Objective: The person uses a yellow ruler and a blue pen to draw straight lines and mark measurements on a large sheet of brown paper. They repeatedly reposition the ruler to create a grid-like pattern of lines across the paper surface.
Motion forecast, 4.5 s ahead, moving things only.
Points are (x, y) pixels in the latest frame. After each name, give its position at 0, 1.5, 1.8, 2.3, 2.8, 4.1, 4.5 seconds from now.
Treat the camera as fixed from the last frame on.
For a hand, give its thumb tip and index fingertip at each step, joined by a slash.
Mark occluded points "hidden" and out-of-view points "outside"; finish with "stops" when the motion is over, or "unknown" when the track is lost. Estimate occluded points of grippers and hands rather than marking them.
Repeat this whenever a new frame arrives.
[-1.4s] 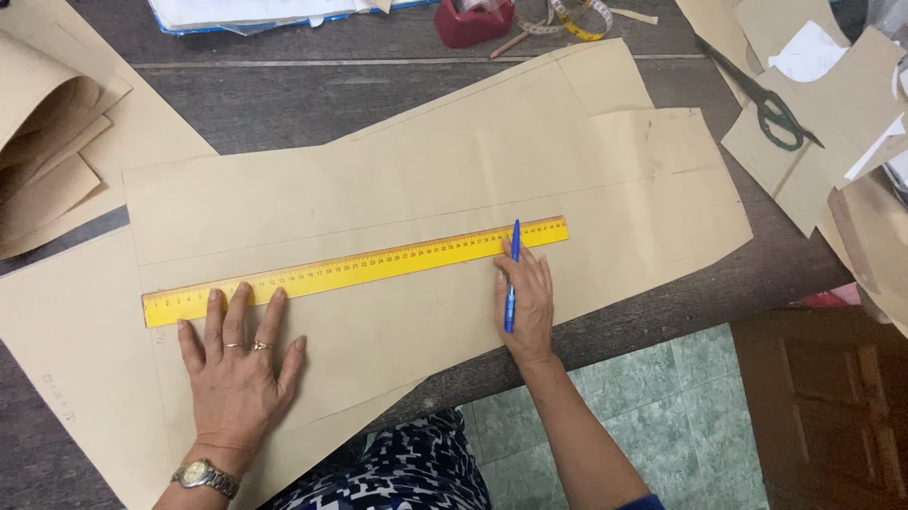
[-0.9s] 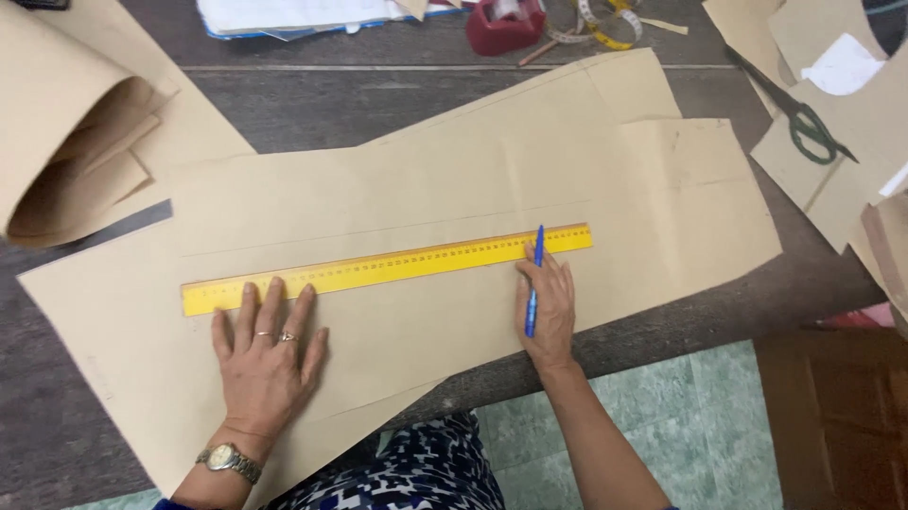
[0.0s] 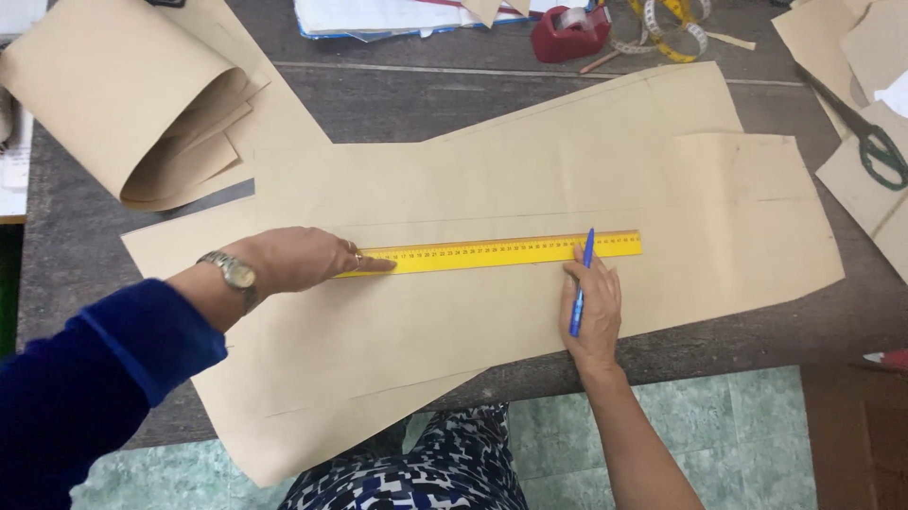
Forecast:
yellow ruler: (451, 255) (460, 257) (458, 259) (460, 255) (461, 255) (468, 88) (486, 89)
blue pen: (582, 282) (300, 319) (401, 307) (687, 294) (692, 260) (752, 279) (774, 203)
left hand: (319, 265)/(351, 272) (326, 269)/(401, 273) (326, 270)/(399, 273) (348, 273)/(358, 274) (408, 270)/(405, 254) (453, 111)/(431, 70) (584, 267)/(589, 218)
right hand: (570, 281)/(564, 270) (288, 315)/(271, 301) (392, 315)/(376, 292) (672, 287)/(664, 274) (666, 281)/(674, 241) (737, 284)/(729, 259) (755, 226)/(766, 186)

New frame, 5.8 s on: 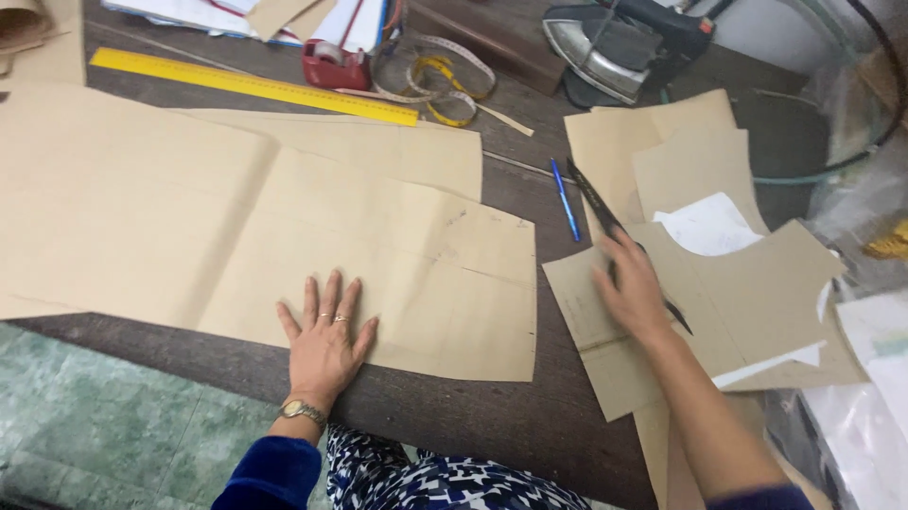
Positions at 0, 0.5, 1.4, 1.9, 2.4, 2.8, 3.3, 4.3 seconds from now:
right hand: (595, 266)/(602, 238) (641, 310)/(648, 285) (647, 303)/(649, 281) stops

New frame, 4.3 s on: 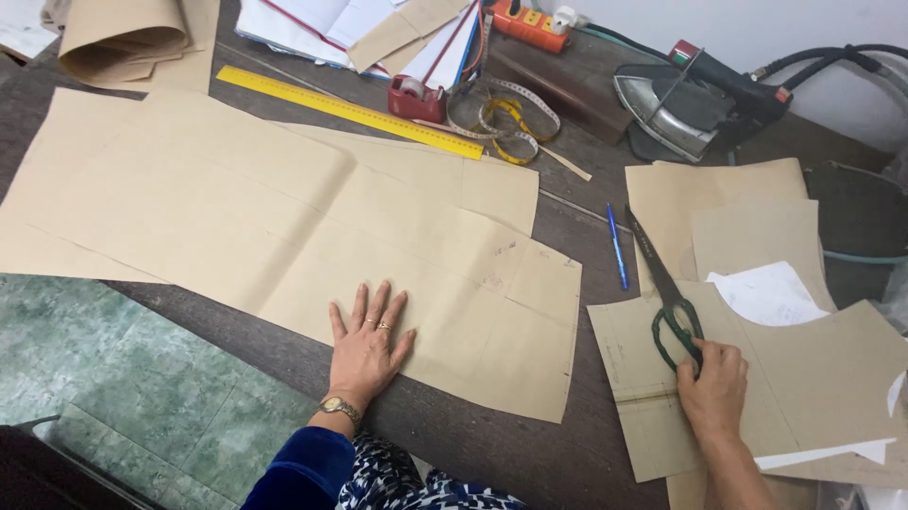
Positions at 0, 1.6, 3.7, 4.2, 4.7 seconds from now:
blue pen: (617, 246) (561, 277) (469, 288) stops
right hand: (690, 364)/(698, 343) (539, 278)/(544, 274) (444, 300)/(450, 287) (440, 303)/(447, 292) (445, 300)/(452, 286)

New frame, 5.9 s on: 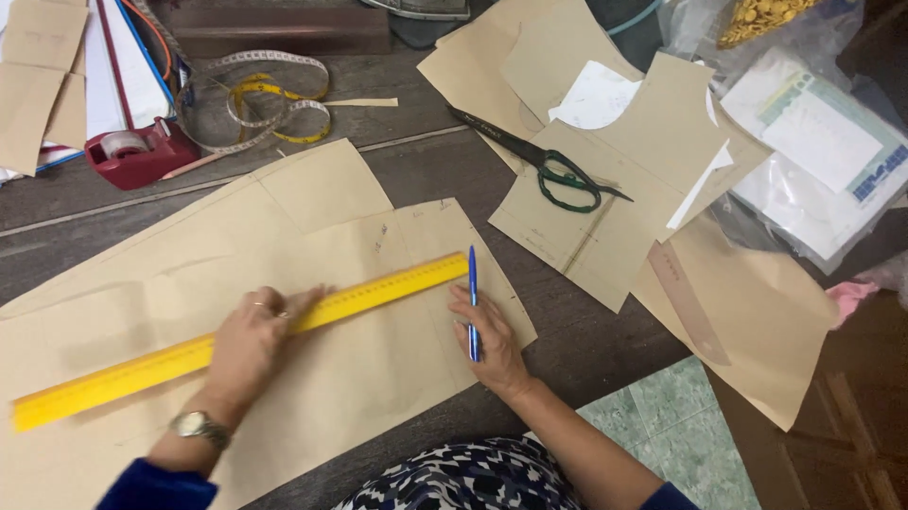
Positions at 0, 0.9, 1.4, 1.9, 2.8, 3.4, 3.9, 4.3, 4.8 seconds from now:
yellow ruler: (253, 336) (281, 321) (286, 320) (281, 299) stops
blue pen: (472, 303) (518, 352) (523, 352) (459, 286) (423, 268) stops
left hand: (304, 336)/(316, 293) (587, 384)/(587, 363) (305, 385)/(278, 332) (281, 361)/(266, 318) (270, 360)/(242, 320) stops
right hand: (454, 322)/(447, 308) (500, 368)/(493, 355) (505, 366)/(497, 355) (450, 310)/(439, 281) (407, 288)/(408, 268) stops

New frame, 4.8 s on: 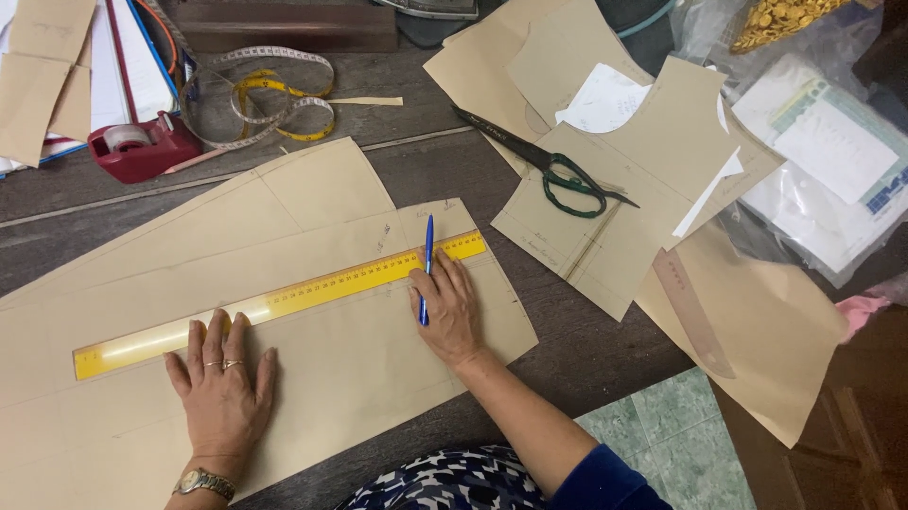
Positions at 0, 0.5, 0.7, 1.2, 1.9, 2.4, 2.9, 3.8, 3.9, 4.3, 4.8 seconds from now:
yellow ruler: (288, 300) (287, 299) (287, 300) (287, 300) (282, 302) (285, 308) (302, 320) (361, 282) (340, 280) (246, 294) (307, 347)
blue pen: (427, 271) (427, 270) (427, 270) (427, 269) (417, 275) (410, 280) (412, 282) (439, 294) (433, 302) (402, 348) (533, 227)
left hand: (270, 357)/(240, 318) (270, 357)/(239, 317) (270, 357)/(238, 318) (270, 356)/(239, 317) (270, 357)/(246, 314) (270, 357)/(252, 319) (279, 349)/(237, 306) (256, 339)/(209, 311) (257, 350)/(227, 317) (327, 341)/(329, 331) (315, 369)/(329, 374)
right hand: (410, 288)/(411, 270) (411, 288)/(411, 271) (411, 287)/(411, 272) (412, 288)/(411, 271) (403, 297)/(401, 282) (390, 310)/(393, 289) (390, 311)/(395, 289) (413, 327)/(419, 292) (405, 336)/(413, 300) (376, 382)/(377, 347) (526, 239)/(509, 231)

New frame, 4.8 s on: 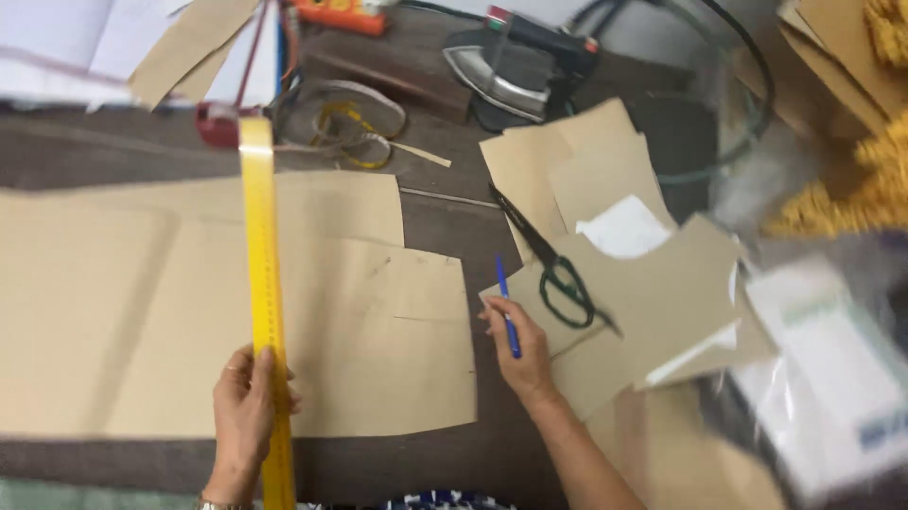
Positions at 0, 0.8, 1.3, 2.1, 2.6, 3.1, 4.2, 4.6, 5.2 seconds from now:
yellow ruler: (267, 326) (423, 469) (445, 465) (447, 478) (448, 482) (447, 484) (451, 478) (454, 465) (454, 471)
blue pen: (506, 307) (505, 247) (498, 243) (507, 249) (499, 262) stops
left hand: (267, 348)/(278, 358) (422, 466)/(418, 461) (444, 455)/(434, 458) (445, 463)/(438, 470) (448, 462)/(440, 468) (446, 463)/(439, 470) (450, 460)/(441, 466) (455, 457)/(439, 462) (457, 455)/(442, 459)
right hand: (495, 315)/(486, 302) (500, 251)/(489, 240) (491, 241)/(481, 237) (491, 245)/(484, 243) (483, 271)/(479, 277) (488, 270)/(484, 279) (485, 270)/(476, 274) stops

